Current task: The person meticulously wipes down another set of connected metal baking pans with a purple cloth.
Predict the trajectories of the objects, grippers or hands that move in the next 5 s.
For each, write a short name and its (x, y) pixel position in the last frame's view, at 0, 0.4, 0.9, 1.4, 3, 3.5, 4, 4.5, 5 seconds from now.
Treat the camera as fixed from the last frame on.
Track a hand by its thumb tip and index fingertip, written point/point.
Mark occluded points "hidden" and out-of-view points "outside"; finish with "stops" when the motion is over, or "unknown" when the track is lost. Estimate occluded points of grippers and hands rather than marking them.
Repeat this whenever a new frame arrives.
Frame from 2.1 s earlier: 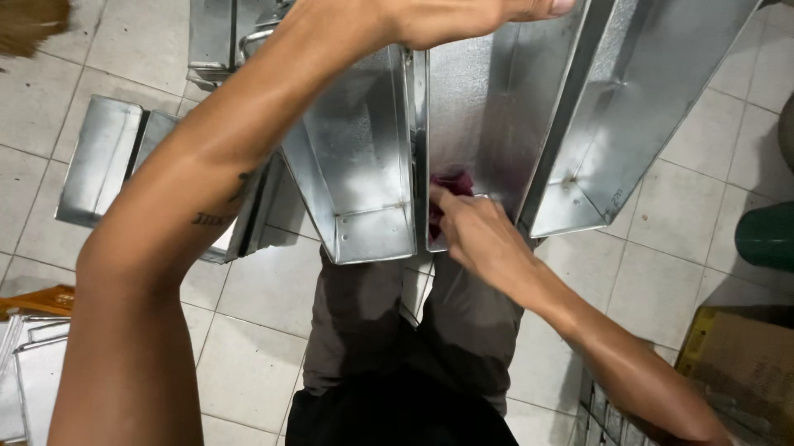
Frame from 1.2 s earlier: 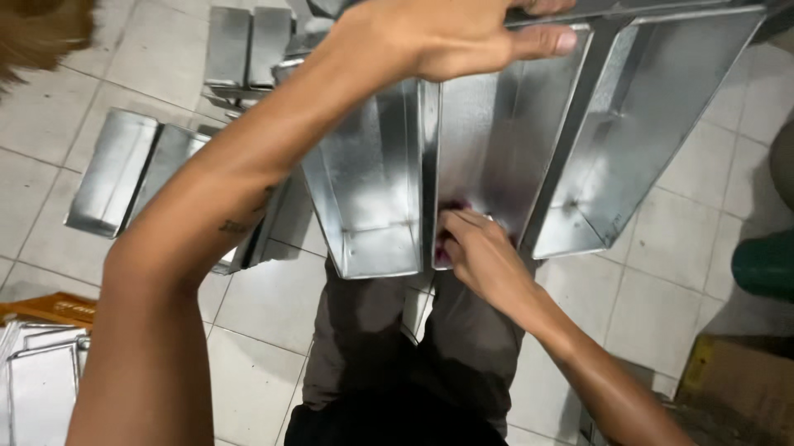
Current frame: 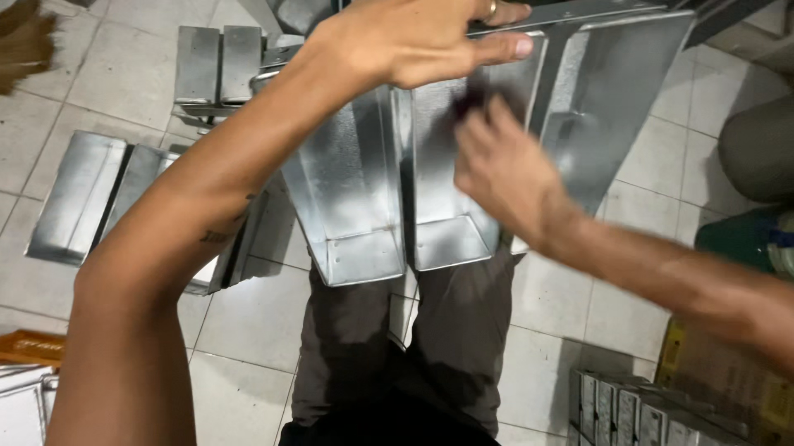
connected metal loaf pan set: (469, 146) (469, 144) (468, 146) (474, 135) (478, 140) (481, 137) (468, 136) (413, 126) (353, 115)
purple cloth: (481, 102) (490, 73) (483, 90) (433, 227) (360, 237) (384, 216) (375, 226) (399, 207) (382, 184)
left hand: (532, 48)/(522, 15) (531, 30)/(490, 55) (529, 33)/(512, 42) (533, 37)/(535, 37) (550, 36)/(518, 50) (549, 34)/(540, 3) (531, 60)/(520, 1) unknown
right hand: (485, 197)/(477, 178) (518, 153)/(509, 135) (537, 157)/(482, 132) (435, 268)/(428, 260) (348, 279)/(343, 248) (405, 261)/(409, 268) (368, 275)/(354, 265) (384, 240)/(380, 223) (374, 223)/(365, 199)

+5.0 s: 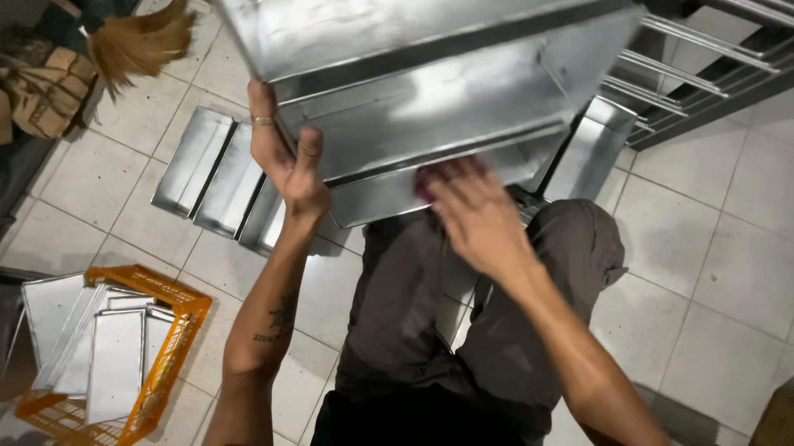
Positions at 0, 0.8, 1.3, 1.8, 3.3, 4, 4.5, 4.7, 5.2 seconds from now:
connected metal loaf pan set: (428, 105) (408, 100) (404, 112) (422, 109) (383, 71) (369, 69) (380, 80) (413, 83) (421, 93)
purple cloth: (447, 177) (393, 191) (384, 227) (383, 221) (522, 56) (455, 112) (423, 164) (428, 177) (419, 200)
left hand: (314, 140)/(258, 79) (339, 155)/(244, 85) (346, 196)/(259, 142) (329, 196)/(264, 166) (298, 192)/(293, 180) (307, 183)/(289, 173) (330, 164)/(288, 140) (349, 160)/(292, 124) (355, 166)/(257, 111)
right hand: (433, 215)/(428, 190) (395, 210)/(408, 216) (414, 237)/(419, 239) (402, 253)/(411, 254) (526, 70)/(533, 34) (446, 137)/(456, 109) (408, 219)/(407, 226) (425, 227)/(424, 235) (429, 236)/(457, 231)

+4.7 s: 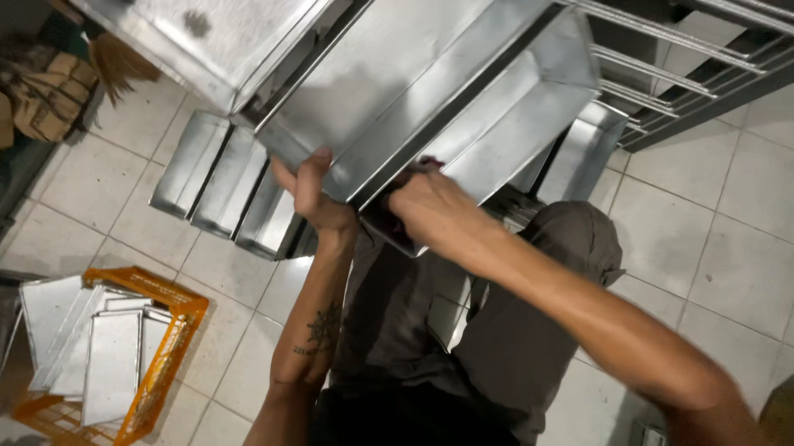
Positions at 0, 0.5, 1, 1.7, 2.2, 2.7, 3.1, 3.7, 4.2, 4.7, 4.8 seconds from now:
connected metal loaf pan set: (397, 81) (403, 89) (422, 82) (402, 69) (397, 54) (426, 58) (430, 131) (522, 151) (518, 118) (543, 108) (543, 110)
purple cloth: (416, 173) (407, 196) (424, 187) (427, 162) (437, 159) (412, 209) (483, 203) (543, 108) (567, 73) (564, 83) (563, 88)
left hand: (335, 155)/(280, 120) (340, 160)/(244, 107) (347, 163)/(229, 65) (323, 129)/(213, 31) (289, 89)/outside (323, 25)/(277, 5) (327, 45)/(345, 10) (474, 101)/(468, 108) (441, 128)/(449, 137) (496, 145)/(498, 142) (502, 133)/(507, 121)
right hand: (413, 223)/(412, 231) (416, 231)/(444, 227) (436, 205)/(442, 195) (466, 194)/(459, 203) (456, 181)/(441, 186) (461, 240)/(416, 218) (494, 218)/(478, 212) (536, 132)/(539, 128) (543, 128)/(549, 95) (531, 145)/(526, 97) (533, 148)/(527, 99)

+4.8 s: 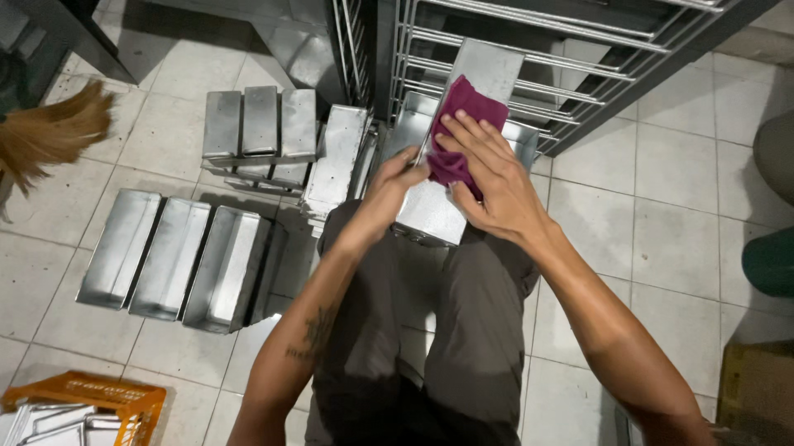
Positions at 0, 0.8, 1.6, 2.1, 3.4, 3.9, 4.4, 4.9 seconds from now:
connected metal loaf pan set: (457, 146) (454, 191) (443, 211) (446, 205) (474, 174) stops
purple cloth: (464, 130) (476, 122) (508, 128) (528, 134) (441, 182) (416, 199) (449, 200) (462, 163)
left hand: (425, 172)/(428, 159) (430, 210)/(440, 174) (429, 218)/(436, 189) (463, 116)/(452, 162) (386, 209)/(387, 232) (379, 217)/(390, 238) (378, 212)/(382, 238) (385, 209)/(381, 236)
right hand: (451, 185)/(436, 144) (463, 187)/(450, 138) (511, 157)/(508, 117) (525, 164)/(511, 167) (437, 214)/(437, 202) (418, 237)/(404, 228) (461, 227)/(451, 228) (471, 199)/(463, 179)

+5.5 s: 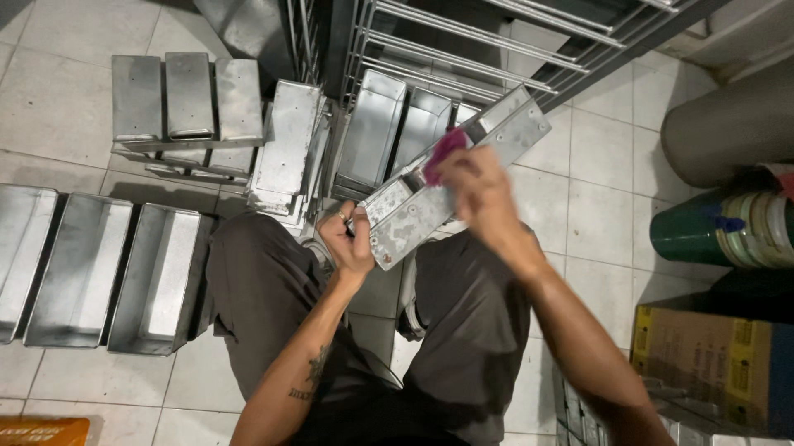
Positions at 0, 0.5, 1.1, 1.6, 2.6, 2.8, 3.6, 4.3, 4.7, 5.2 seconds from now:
connected metal loaf pan set: (449, 177) (450, 179) (444, 194) (438, 191) (443, 187) (450, 180) (444, 177) (413, 163) (392, 166) (389, 160)
purple cloth: (445, 155) (532, 107) (509, 102) (504, 92) (506, 128) (454, 189) (471, 164) (437, 191) (433, 169) (417, 176)
left hand: (359, 216)/(356, 244) (366, 209)/(361, 222) (467, 161)/(457, 148) (474, 166)/(451, 145) (463, 157)/(450, 140) (465, 158)/(456, 140) (465, 161)/(456, 145) (423, 139)/(395, 124) (375, 141)/(363, 130) (372, 138)/(358, 124)
right hand: (457, 176)/(445, 172) (530, 126)/(524, 121) (513, 127)/(505, 123) (519, 113)/(500, 119) (499, 174)/(493, 171) (465, 219)/(454, 215) (468, 201)/(462, 191) (426, 211)/(439, 191) (421, 190)/(427, 171) (402, 198)/(418, 182)

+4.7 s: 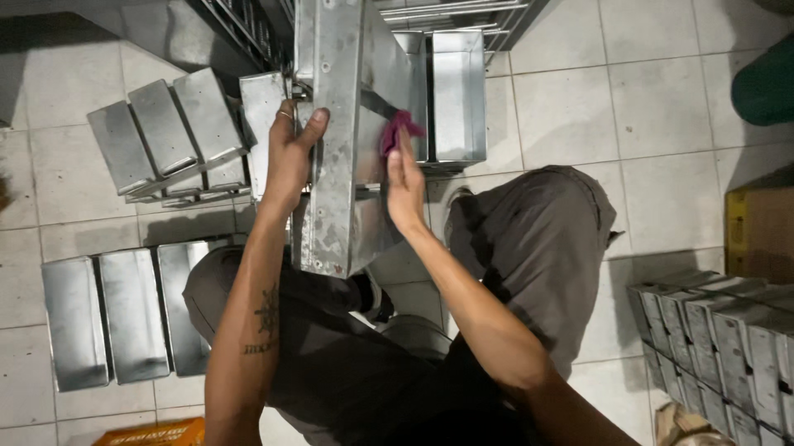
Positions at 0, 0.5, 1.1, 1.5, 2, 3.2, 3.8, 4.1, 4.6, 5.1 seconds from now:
connected metal loaf pan set: (354, 142) (349, 136) (344, 145) (344, 149) (340, 156) (339, 158) (326, 111) (388, 75) (396, 68) (389, 59)
purple cloth: (398, 131) (382, 146) (380, 123) (374, 123) (366, 133) (345, 45) outside (384, 46) (345, 88) (320, 105)
left hand: (321, 124)/(310, 113) (317, 121)/(304, 108) (313, 122)/(287, 116) (310, 134)/(289, 125) (310, 134)/(280, 104) (313, 82)/(299, 85) (249, 83)/(263, 121) (288, 111)/(300, 151) (266, 127)/(297, 147) (277, 121)/(301, 150)
right hand: (389, 161)/(395, 135) (374, 175)/(385, 153) (389, 137)/(385, 127) (390, 132)/(385, 156) (385, 130)/(385, 159) (369, 44)/(350, 44) outside (424, 83)/(390, 57) (363, 138)/(335, 98) (334, 160)/(311, 113)

